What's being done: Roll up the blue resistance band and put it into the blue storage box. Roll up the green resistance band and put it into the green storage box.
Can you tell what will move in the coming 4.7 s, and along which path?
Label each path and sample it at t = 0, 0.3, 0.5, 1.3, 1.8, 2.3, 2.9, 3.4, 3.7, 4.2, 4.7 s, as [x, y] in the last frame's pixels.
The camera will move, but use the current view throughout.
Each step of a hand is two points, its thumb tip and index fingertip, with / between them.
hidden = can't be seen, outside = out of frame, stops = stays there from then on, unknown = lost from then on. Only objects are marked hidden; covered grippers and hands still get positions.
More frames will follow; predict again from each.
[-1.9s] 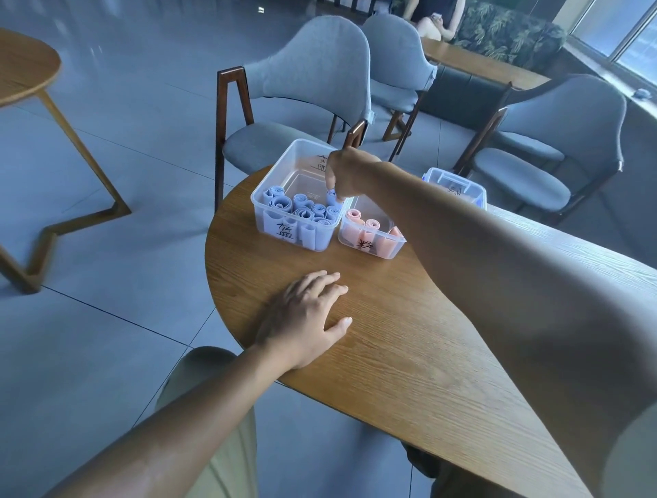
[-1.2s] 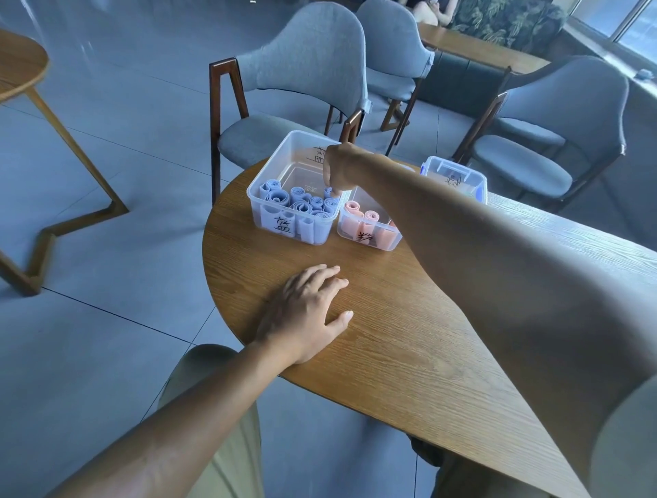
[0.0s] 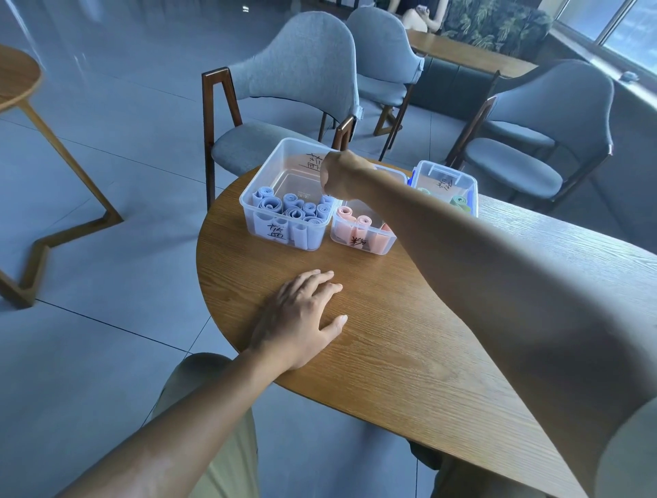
green resistance band: hidden outside outside outside outside outside [629, 347] [547, 332] [500, 334] [467, 354] [459, 360]
left hand: [344, 314]/[339, 285] [343, 313]/[339, 284] [344, 314]/[341, 284] [343, 316]/[339, 288] [342, 316]/[339, 287] [341, 316]/[339, 287] [342, 316]/[339, 287] [342, 316]/[339, 287] [340, 317]/[337, 290] [400, 363]/[401, 348] [442, 408]/[440, 399]
right hand: [339, 179]/[329, 175] [349, 190]/[342, 189] [373, 216]/[368, 213] [554, 349]/[550, 344] [645, 390]/[656, 395] [641, 388]/[653, 397] [630, 391]/[627, 395] [540, 369]/[535, 369] [493, 384]/[485, 378] [444, 401]/[450, 402] [474, 374]/[466, 364]

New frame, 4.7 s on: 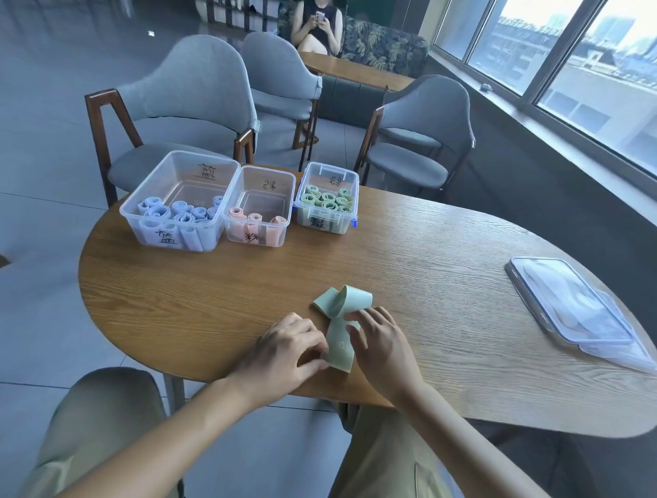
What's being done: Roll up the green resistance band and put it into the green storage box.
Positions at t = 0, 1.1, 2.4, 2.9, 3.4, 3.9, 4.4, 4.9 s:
green resistance band: [342, 321] [349, 307] [358, 310] [358, 311] [359, 310] [359, 309] [359, 307] [358, 303]
left hand: [327, 363]/[325, 355] [333, 358]/[327, 359] [334, 375]/[326, 372] [333, 374]/[327, 373] [338, 365]/[327, 366] [330, 364]/[330, 363] [339, 366]/[332, 360] [343, 349]/[336, 347]
right hand: [354, 329]/[346, 323] [360, 254]/[360, 265] [362, 361]/[359, 365] [353, 376]/[356, 378] [351, 370]/[355, 373] [358, 364]/[354, 361] [354, 364]/[356, 369] [355, 349]/[355, 358]

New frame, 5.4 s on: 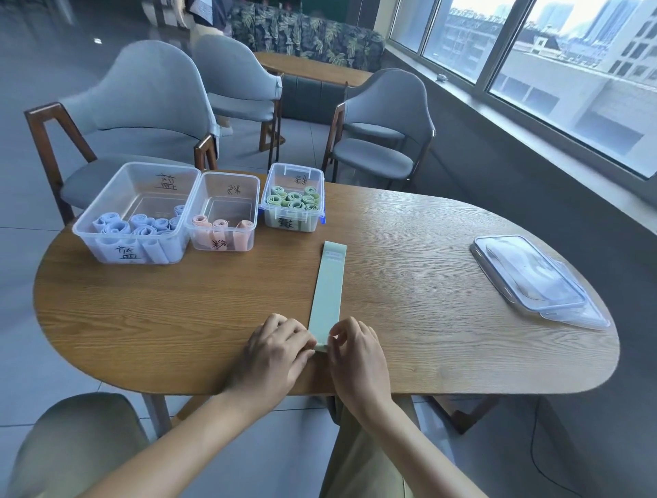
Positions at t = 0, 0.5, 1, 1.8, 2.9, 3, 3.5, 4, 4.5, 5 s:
green resistance band: [327, 296] [328, 292] [328, 289] [329, 280] [329, 269] [330, 269] [330, 268] [328, 296] [327, 312] [327, 308]
left hand: [309, 353]/[310, 347] [309, 350]/[312, 326] [297, 342]/[294, 318] stops
right hand: [335, 337]/[333, 337] [335, 349]/[328, 343] [333, 345]/[331, 326] [333, 331]/[333, 307] [332, 306]/[332, 288] [333, 303]/[333, 286] [338, 295]/[334, 284] [339, 326]/[337, 313] [341, 342]/[337, 334] [340, 340]/[337, 318]

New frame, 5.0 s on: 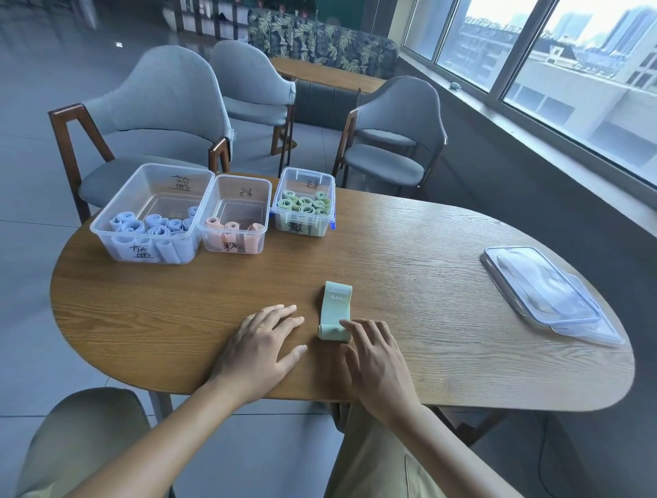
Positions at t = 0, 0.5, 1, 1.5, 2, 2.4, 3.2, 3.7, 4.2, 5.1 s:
green resistance band: [335, 313] [335, 308] [335, 302] [336, 300] [338, 302] [337, 302] [335, 298] [334, 292] [333, 285] [333, 277]
left hand: [302, 346]/[300, 322] [303, 345]/[301, 321] [311, 334]/[311, 307] [328, 323]/[320, 294] [332, 320]/[326, 293] [333, 326]/[329, 296] [282, 324]/[282, 299] [278, 324]/[274, 303] stops
right hand: [347, 346]/[344, 324] [343, 340]/[340, 318] [335, 326]/[346, 300] [344, 319]/[356, 289] [345, 320]/[360, 292] [350, 326]/[351, 302] [345, 319]/[340, 298] [342, 310]/[336, 290] [345, 300]/[337, 280] [340, 288]/[336, 268]

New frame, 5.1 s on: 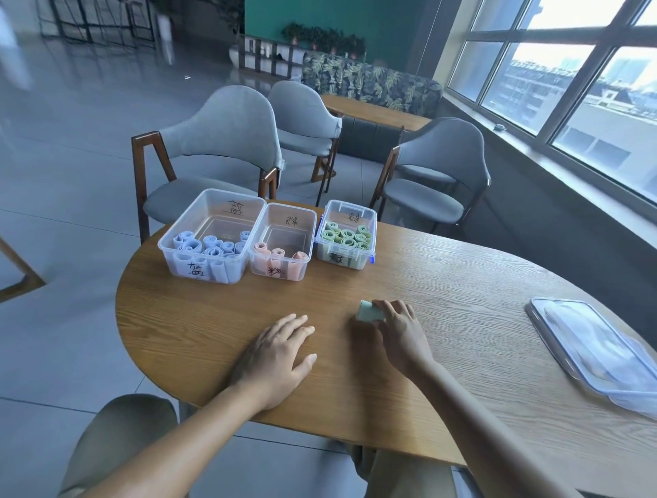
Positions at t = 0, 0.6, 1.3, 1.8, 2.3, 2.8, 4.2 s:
green resistance band: [371, 312] [331, 341] [317, 339] [342, 275] [353, 219] [350, 214] [350, 228]
right hand: [376, 324]/[374, 304] [341, 348]/[334, 321] [333, 336]/[331, 328] [361, 278]/[354, 266] [372, 218]/[361, 209] [369, 209]/[354, 199] [359, 230]/[351, 223]

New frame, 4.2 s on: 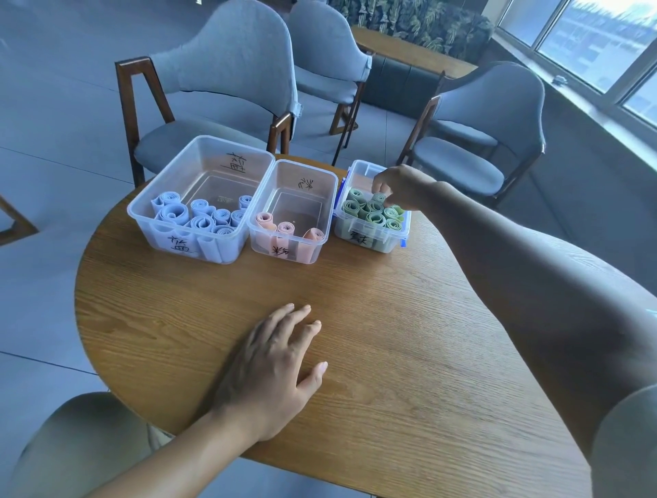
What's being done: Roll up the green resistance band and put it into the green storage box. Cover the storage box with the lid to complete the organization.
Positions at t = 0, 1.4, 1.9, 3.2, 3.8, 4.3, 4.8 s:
large clear plastic lid: outside outside outside outside outside outside [603, 404]
left hand: [323, 363]/[316, 326] [322, 364]/[315, 331] [323, 368]/[314, 333] [316, 363]/[314, 327] [322, 360]/[314, 329] [318, 362]/[315, 327] [308, 356]/[307, 329]
right hand: [389, 203]/[379, 193] [444, 226]/[445, 224] [554, 307]/[557, 299] [591, 417]/[634, 407] [589, 433]/outside [582, 431]/outside [538, 424]/[606, 404]

